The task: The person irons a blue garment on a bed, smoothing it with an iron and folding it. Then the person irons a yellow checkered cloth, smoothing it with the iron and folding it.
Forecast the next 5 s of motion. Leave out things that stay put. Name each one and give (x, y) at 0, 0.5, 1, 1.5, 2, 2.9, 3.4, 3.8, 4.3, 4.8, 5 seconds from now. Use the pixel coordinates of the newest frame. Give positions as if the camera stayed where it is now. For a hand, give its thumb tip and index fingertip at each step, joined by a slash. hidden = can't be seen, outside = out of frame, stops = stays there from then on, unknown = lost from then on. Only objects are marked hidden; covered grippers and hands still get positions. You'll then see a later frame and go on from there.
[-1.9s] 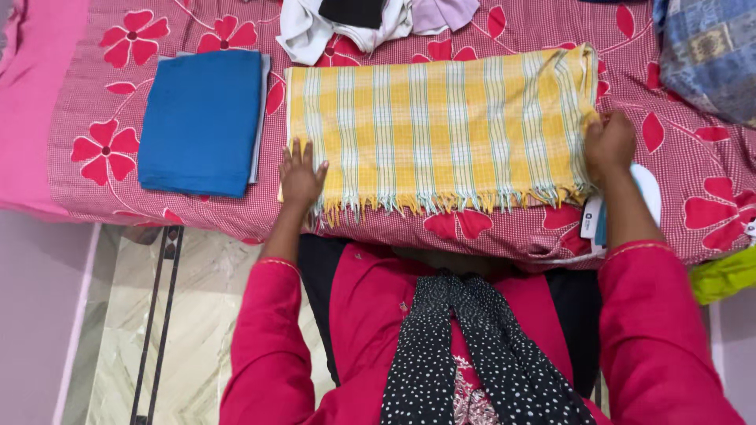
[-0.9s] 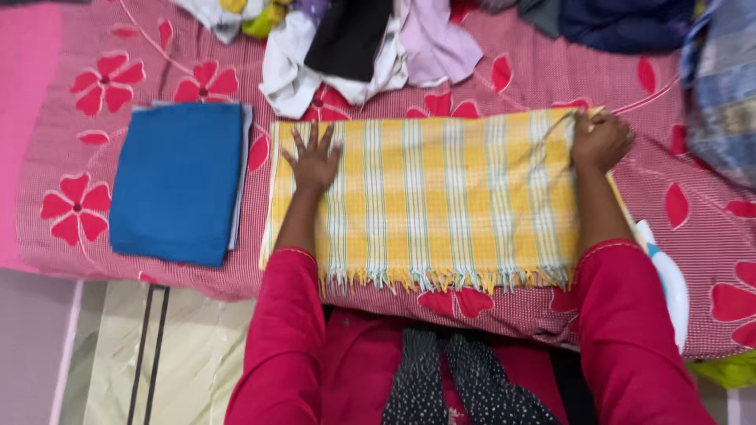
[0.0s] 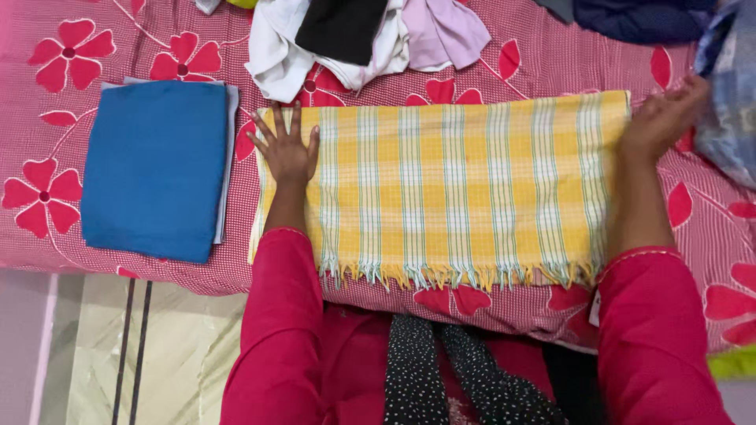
yellow checkered cloth: (439, 191) (445, 211) (450, 244) (450, 244) (455, 204) (447, 193) (444, 201) (438, 194) (453, 203) (453, 213) (453, 217)
white and blue iron: (648, 301) (648, 301) (650, 321) (516, 401) (397, 399) (403, 404) (401, 413) (403, 412) outside outside outside
left hand: (316, 128)/(295, 104) (300, 197)/(278, 172) (330, 294)/(299, 275) outside/(517, 401) (411, 388)/(412, 381) (406, 378)/(407, 368) stops
right hand: (644, 106)/(683, 81) (549, 190)/(578, 162) (654, 331)/(676, 335) outside/(537, 415) (587, 294)/(638, 288) (656, 221)/(647, 230) (639, 261)/(622, 253) (624, 242)/(636, 242) (630, 254)/(640, 268) (653, 276)/(677, 274) (596, 276)/(612, 274)

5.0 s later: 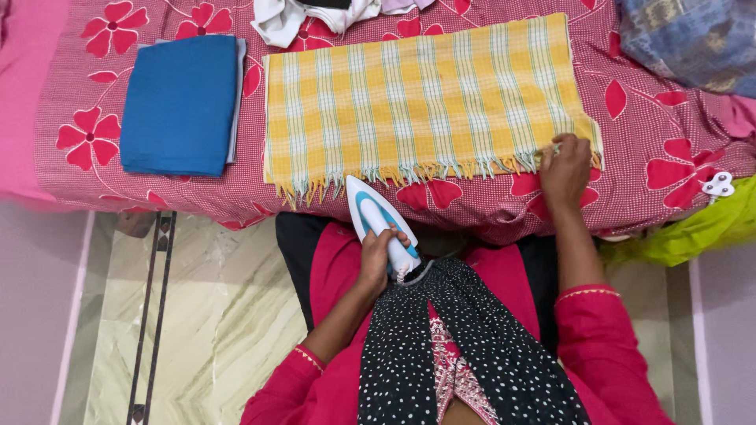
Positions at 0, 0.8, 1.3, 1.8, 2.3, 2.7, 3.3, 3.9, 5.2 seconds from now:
yellow checkered cloth: (423, 104) (421, 105) (422, 106) (400, 101) (400, 101) (426, 106) (433, 109) (458, 125) (471, 125)
white and blue iron: (382, 222) (382, 228) (378, 227) (346, 169) (305, 108) (334, 112) (334, 112) (334, 112) (445, 130)
left hand: (392, 230)/(393, 227) (392, 233)/(395, 230) (390, 233)/(392, 230) (410, 195)/(406, 190) (342, 104)/(324, 95) (291, 148)/(274, 152) (287, 164)/(278, 164) (310, 177)/(290, 172) (340, 155)/(327, 127)
right hand: (547, 151)/(559, 146) (589, 126)/(604, 127) (612, 138)/(631, 133) (397, 214)/(407, 179) (398, 111)/(403, 96) (581, 122)/(617, 124) (589, 125)/(609, 127) (601, 136)/(634, 123) (449, 131)/(460, 124)

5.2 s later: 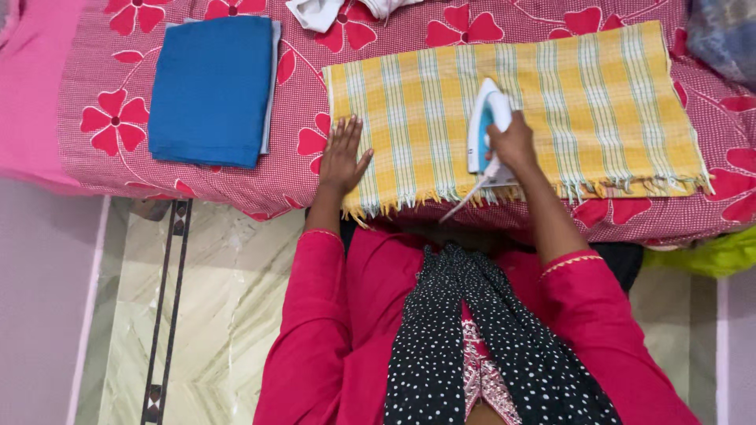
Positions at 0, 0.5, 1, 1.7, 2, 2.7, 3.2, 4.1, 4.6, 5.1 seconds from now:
yellow checkered cloth: (510, 118) (510, 118) (509, 121) (509, 120) (494, 117) (503, 119) (499, 126) (512, 122) (502, 109) (512, 110)
white and blue iron: (493, 130) (583, 150) (459, 118) (399, 154) stops
left hand: (372, 150)/(358, 120) (373, 150)/(350, 123) (347, 184)/(336, 184) (352, 194)/(341, 192) (344, 192)/(333, 190) stops
right hand: (490, 128)/(502, 120) (592, 141)/(594, 141) (452, 145)/(467, 117) (510, 127)/(513, 122) (608, 149)/(630, 154) (709, 155)/(722, 155) (675, 50)/(692, 48) (646, 93)/(674, 73) (692, 139)/(707, 143) (753, 133)/outside

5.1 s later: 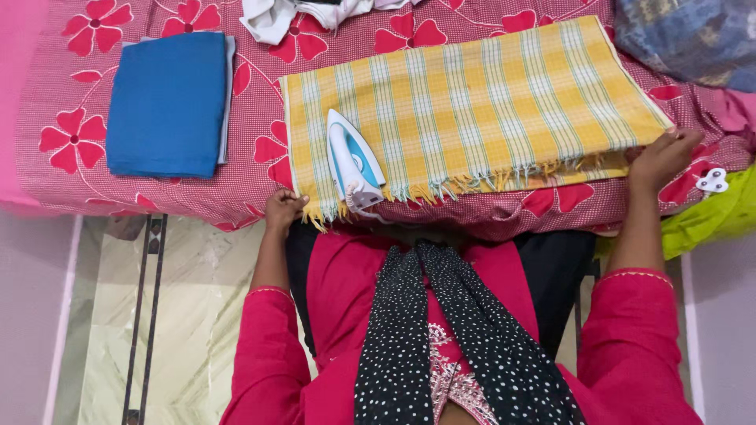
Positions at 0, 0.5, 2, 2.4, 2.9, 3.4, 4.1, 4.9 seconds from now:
white and blue iron: (354, 159) (354, 159) (354, 141) (336, 136) (327, 109) (334, 99) (472, 80) (336, 159)
left hand: (306, 197)/(296, 197) (304, 200)/(295, 196) (306, 143)/(291, 123) (304, 144)/(285, 127) (306, 147)/(290, 125) (313, 154)/(301, 131) (315, 155)/(304, 132) (300, 194)/(297, 191)
right hand: (676, 128)/(680, 129) (678, 145)/(696, 141) (349, 140)/(353, 139) (322, 134)/(336, 128) (310, 102)/(325, 100) (318, 90)/(337, 81) (469, 60)/(487, 63) (331, 161)/(342, 151)

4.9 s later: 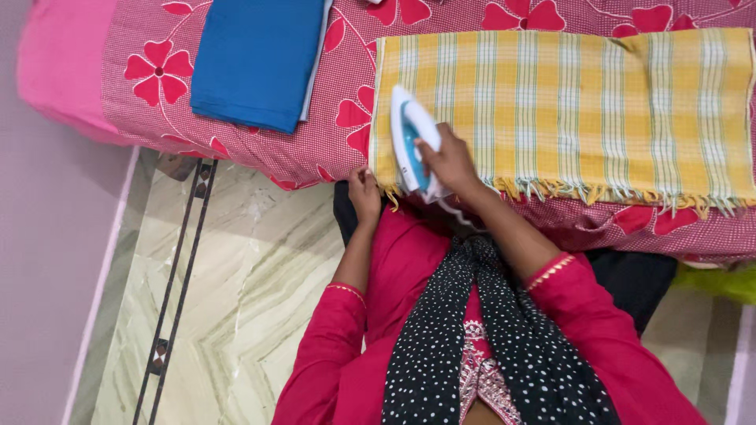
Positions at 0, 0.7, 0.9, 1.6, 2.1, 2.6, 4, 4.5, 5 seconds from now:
white and blue iron: (418, 142) (471, 151) (507, 158) (581, 163) (474, 131) (649, 157) (643, 105) outside (664, 160)
left hand: (369, 170)/(365, 166) (379, 176)/(374, 172) (379, 177)/(374, 172) (389, 156)/(365, 136) (424, 141)/(411, 113) (422, 142)/(410, 113) stops
right hand: (421, 143)/(431, 134) (469, 149)/(484, 142) (512, 151)/(524, 146) (582, 155)/(594, 152) (478, 126)/(492, 115) (663, 152)/(679, 155) (651, 90)/(675, 70) outside (661, 172)/(696, 140)

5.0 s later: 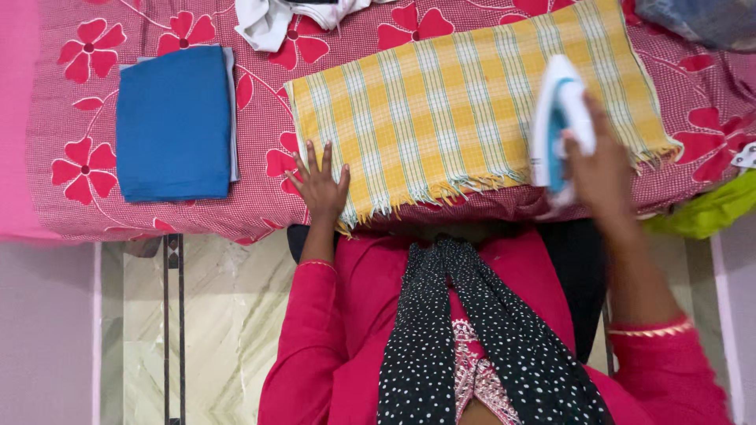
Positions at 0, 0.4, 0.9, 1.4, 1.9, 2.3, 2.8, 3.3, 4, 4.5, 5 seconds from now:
yellow checkered cloth: (475, 109) (475, 109) (475, 109) (478, 106) (479, 101) (501, 80) (517, 90) (530, 91) (549, 92) (553, 88) (516, 111)
white and blue iron: (561, 128) (416, 167) (683, 149) (699, 145) (696, 143) (691, 145) (691, 148) (686, 154) (692, 148) (700, 142) (695, 132)
left hand: (345, 166)/(327, 142) (331, 168)/(321, 144) (332, 167)/(318, 145) (313, 189)/(297, 194) (325, 149)/(313, 133) (575, 75)/(569, 48) (639, 111)/(634, 86) (562, 156)/(566, 137) (465, 156)/(459, 157) (486, 166)/(482, 168) (427, 189)/(426, 188)
right hand: (562, 140)/(583, 101) (412, 158)/(410, 131) (706, 137)/(716, 117) (726, 132)/(744, 107) (720, 131)/(737, 107) (709, 140)/(733, 115) (704, 144)/(730, 120) (700, 148)/(724, 125) (714, 145)/(739, 126) (715, 142)/(738, 137) (711, 133)/(711, 132)

